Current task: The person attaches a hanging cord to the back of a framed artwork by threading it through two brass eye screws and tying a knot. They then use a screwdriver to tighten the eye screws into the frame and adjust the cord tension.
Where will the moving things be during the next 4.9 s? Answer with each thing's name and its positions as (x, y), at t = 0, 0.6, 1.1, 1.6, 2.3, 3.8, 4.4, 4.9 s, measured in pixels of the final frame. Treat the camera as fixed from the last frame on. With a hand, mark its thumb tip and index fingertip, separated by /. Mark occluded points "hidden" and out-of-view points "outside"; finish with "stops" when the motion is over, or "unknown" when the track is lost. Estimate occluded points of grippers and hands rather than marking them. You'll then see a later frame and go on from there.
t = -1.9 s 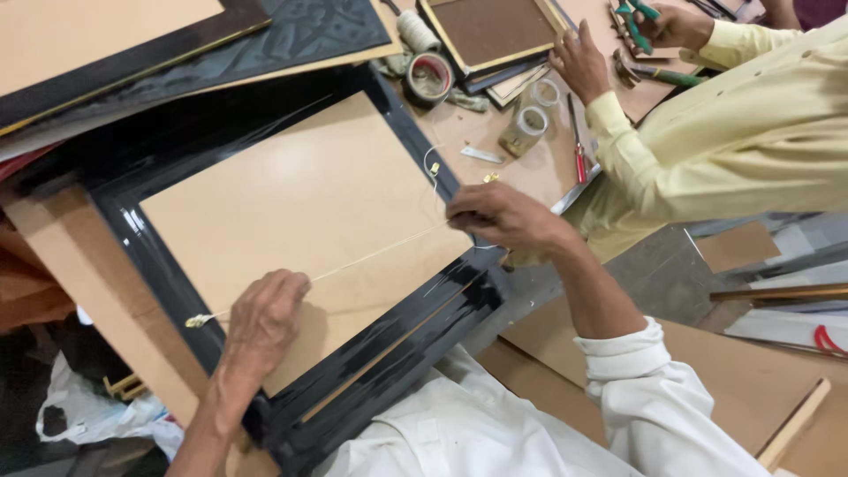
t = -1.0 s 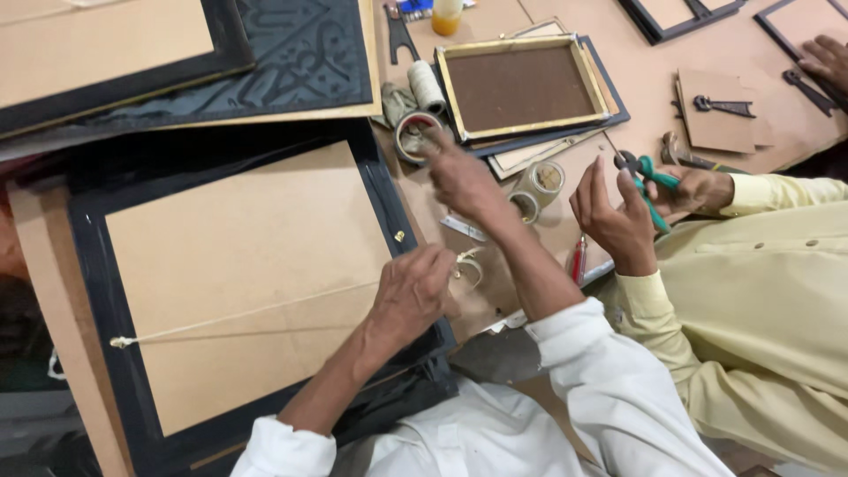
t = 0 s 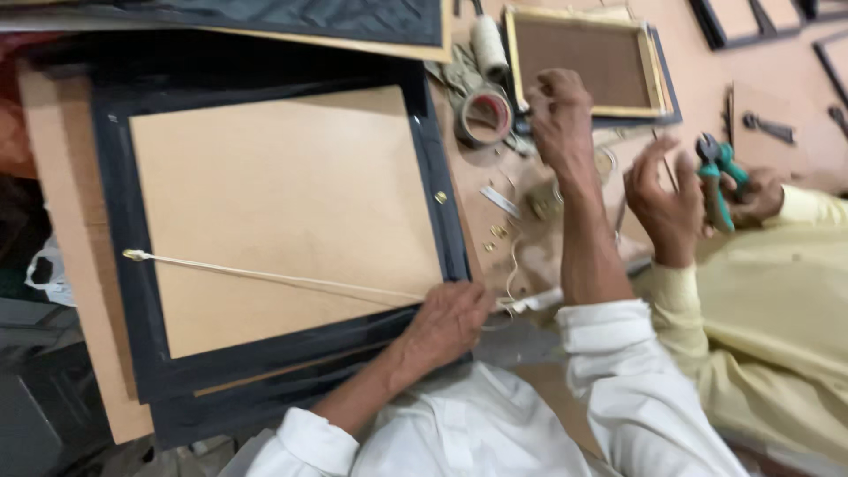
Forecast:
white hanging cord: (305, 281) (335, 268) (329, 273) (285, 291) (459, 310) (408, 340) (365, 291) (339, 258)
crumpled grey-green rag: (457, 77) (437, 55) outside outside outside outside stops
left hand: (476, 316)/(492, 301) (506, 348)/(499, 344) (499, 355)/(497, 343) (476, 346)/(476, 340) (439, 331)/(436, 328) (403, 337)/(403, 334) (472, 303)/(471, 302) (485, 276)/(483, 274)
right hand: (529, 94)/(538, 71) (460, 65)/(470, 27) (500, 17)/outside unknown

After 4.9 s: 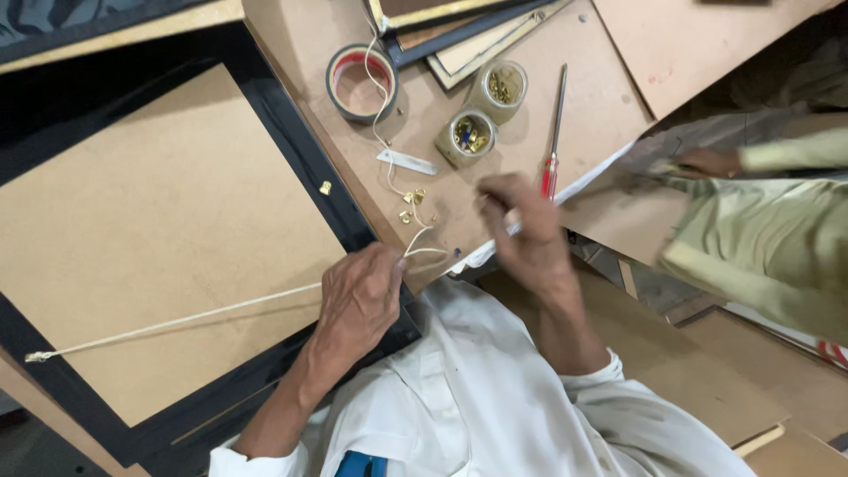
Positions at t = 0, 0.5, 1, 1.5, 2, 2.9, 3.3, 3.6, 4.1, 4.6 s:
white hanging cord: (219, 310) (251, 302) (279, 283) (285, 280) (190, 335) (194, 292) (217, 244) (223, 245) (234, 246) (176, 322)
flat metal cutter blade: (407, 162) (407, 162) (407, 162) (407, 162) (407, 162) hidden hidden hidden hidden (399, 181)
left hand: (399, 263)/(396, 261) (457, 240)/(453, 235) (488, 205)/(480, 204) (517, 192)/(510, 191) (286, 196)/(292, 196) (283, 146)/(301, 116) (281, 123)/(296, 123) unknown
right hand: (487, 201)/(484, 177) (494, 240)/(484, 190) (543, 195)/(544, 154) (545, 187)/(538, 149) (436, 126)/(428, 122) (449, 149)/(455, 123) (358, 153)/(361, 131) unknown

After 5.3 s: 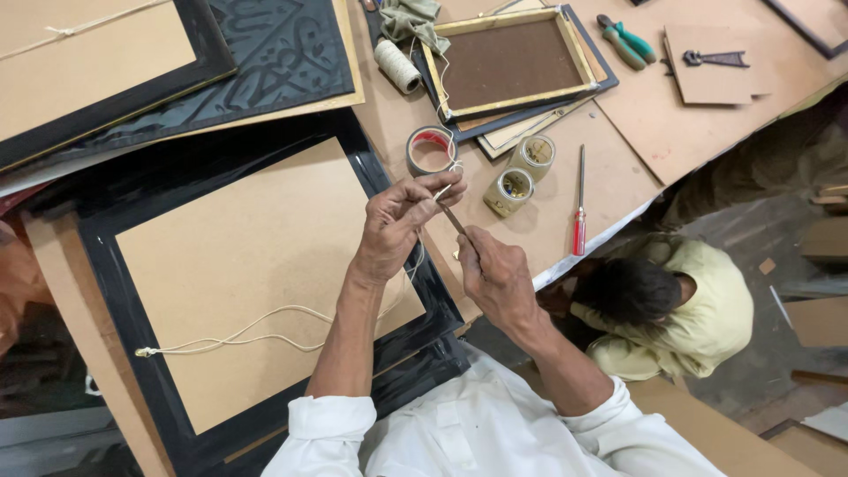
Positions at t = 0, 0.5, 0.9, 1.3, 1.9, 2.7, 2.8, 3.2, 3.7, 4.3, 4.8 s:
white hanging cord: (285, 322) (289, 320) (286, 324) (288, 322) (274, 331) (289, 328) (289, 328) (284, 328) (223, 323) (255, 294) (252, 296)
flat metal cutter blade: (452, 219) (441, 225) (460, 218) (463, 201) stops
left hand: (429, 203)/(435, 204) (435, 224)/(438, 225) (429, 226)/(435, 227) (444, 235)/(442, 229) (363, 226)/(374, 210) (392, 234)/(387, 227) (392, 234)/(385, 228) (390, 233)/(388, 230) (290, 296)/(283, 287) (323, 266)/(322, 263) (318, 255)/(316, 240)
right hand: (465, 246)/(462, 236) (454, 240)/(452, 229) (485, 243)/(480, 237) (472, 213)/(494, 169) (412, 221)/(411, 221) (409, 222)/(411, 224) (406, 225)/(408, 227) (398, 221)/(406, 224) (323, 277)/(299, 254) (310, 255)/(309, 257) (323, 243)/(326, 252)

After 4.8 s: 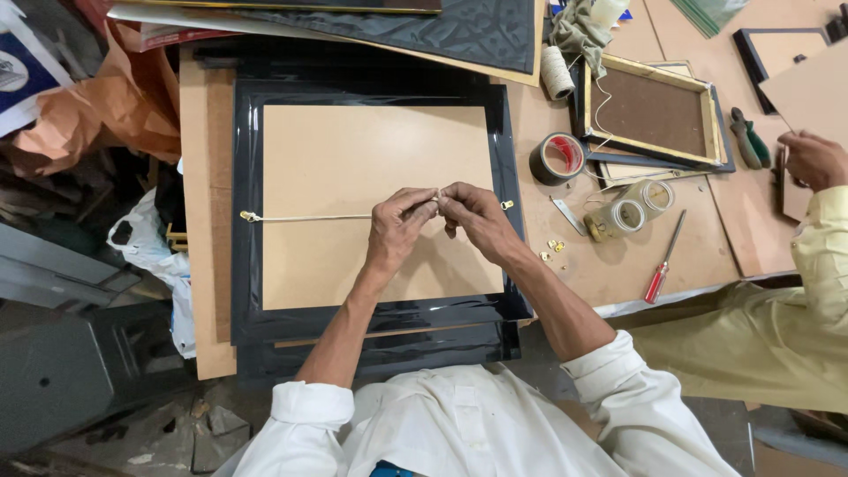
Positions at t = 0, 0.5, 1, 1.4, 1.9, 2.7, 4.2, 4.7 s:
left hand: (434, 206)/(437, 191) (439, 202)/(438, 199) (442, 201)/(439, 200) (420, 189)/(415, 188) (417, 213)/(406, 219) (390, 248)/(377, 227) (450, 218)/(455, 212) (465, 223)/(463, 219)
right hand: (442, 197)/(437, 206) (448, 202)/(445, 202) (453, 191)/(450, 196) (436, 197)/(435, 200) (427, 218)/(430, 222) (414, 232)/(411, 235) (467, 207)/(467, 208) (471, 211)/(467, 218)

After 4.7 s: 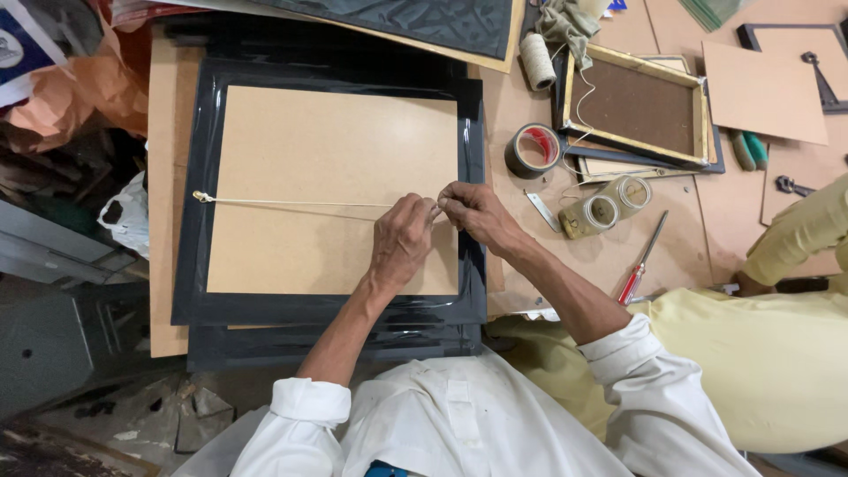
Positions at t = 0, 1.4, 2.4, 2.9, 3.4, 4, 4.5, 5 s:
framed calligraphy artwork with black-taped backing: (337, 195) (337, 195) (332, 204) (292, 47) outside outside outside outside
white hanging cord: (337, 204) (326, 198) (336, 187) hidden hidden hidden hidden hidden
left hand: (434, 213)/(431, 209) (392, 206)/(386, 195) (150, 204)/(150, 178) outside outside outside outside (264, 74)/(269, 27)
right hand: (442, 201)/(438, 208) (448, 211)/(457, 210) (518, 228)/(512, 197) (578, 58)/(575, 53) outside outside outside (411, 194)/(428, 161)

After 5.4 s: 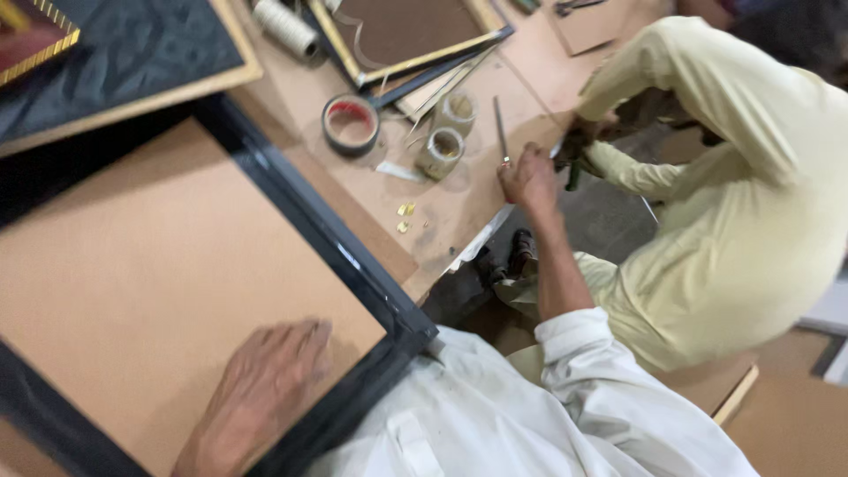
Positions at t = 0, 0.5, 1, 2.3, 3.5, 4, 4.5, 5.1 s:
red-handled screwdriver: (504, 146) (424, 286) (394, 293) (412, 295) (375, 210) (283, 330) outside outside
left hand: (300, 374)/(315, 323) (345, 302)/(336, 270) (374, 304)/(380, 269) (383, 295)/(377, 264) (423, 330)/(421, 305) (190, 450)/(179, 442) outside/(141, 469) outside/(149, 461)
right hand: (501, 164)/(522, 148) (430, 303)/(430, 285) (402, 317)/(410, 295) (434, 322)/(412, 291) (382, 203)/(399, 199) (307, 382)/(287, 348) outside outside

